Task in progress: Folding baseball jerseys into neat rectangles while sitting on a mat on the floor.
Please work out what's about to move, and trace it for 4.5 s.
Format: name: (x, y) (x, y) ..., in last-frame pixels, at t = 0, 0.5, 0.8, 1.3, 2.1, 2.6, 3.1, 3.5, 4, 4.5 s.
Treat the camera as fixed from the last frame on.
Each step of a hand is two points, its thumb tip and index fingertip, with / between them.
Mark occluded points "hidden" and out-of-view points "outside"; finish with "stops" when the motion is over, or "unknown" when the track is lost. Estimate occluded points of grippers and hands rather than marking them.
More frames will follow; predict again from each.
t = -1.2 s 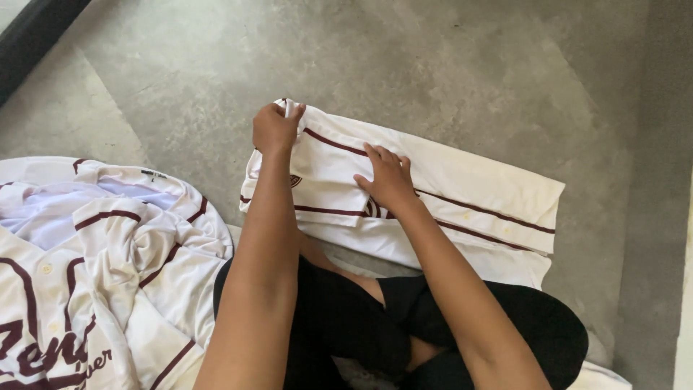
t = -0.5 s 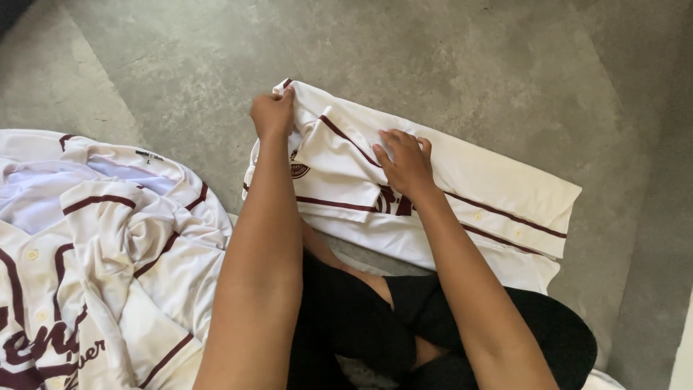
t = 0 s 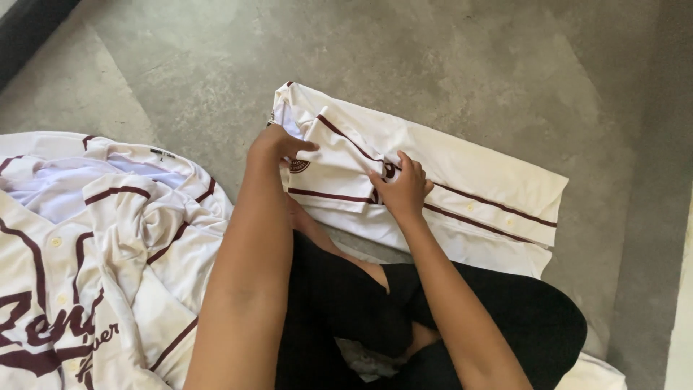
white baseball jersey with maroon trim: (412, 190) (412, 188) (413, 187) (412, 183) (379, 163) (379, 163) (372, 168) (366, 166) (374, 168) (380, 173)
left hand: (307, 149)/(291, 155) (308, 152)/(297, 149) (313, 145)/(295, 148) (386, 139)/(380, 121) (357, 124)/(342, 100) (495, 212)/(492, 184) (510, 218)/(497, 188) (507, 220)/(496, 189) (505, 220)/(497, 190) (527, 211)/(509, 184)
right hand: (367, 172)/(396, 153) (390, 164)/(390, 169) (389, 172)/(393, 164) (418, 175)/(431, 155) (477, 172)/(502, 159) (515, 203)/(522, 208) (512, 216)/(523, 212) (506, 214)/(516, 209) (512, 219)/(517, 208) (520, 215)/(523, 204)

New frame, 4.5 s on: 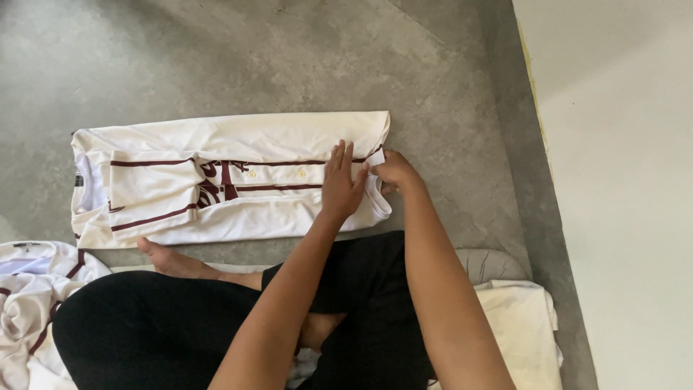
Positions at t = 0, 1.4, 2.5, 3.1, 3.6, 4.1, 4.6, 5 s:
white baseball jersey with maroon trim: (233, 179) (219, 173) (204, 185) (207, 177) (217, 172) (213, 172) (201, 175) (201, 176)
left hand: (368, 164)/(352, 145) (265, 167)/(299, 154) (285, 210)/(277, 214) (286, 215)/(273, 222) (291, 209)/(282, 206) (274, 195)/(257, 188) (301, 162)/(300, 145) (297, 162)/(295, 148)
right hand: (368, 170)/(377, 158) (294, 155)/(308, 156) (291, 115)/(291, 108) (324, 142)/(340, 131) (317, 175)/(338, 174) (318, 180)/(337, 175) (314, 171)/(325, 163) (308, 161)/(319, 159)

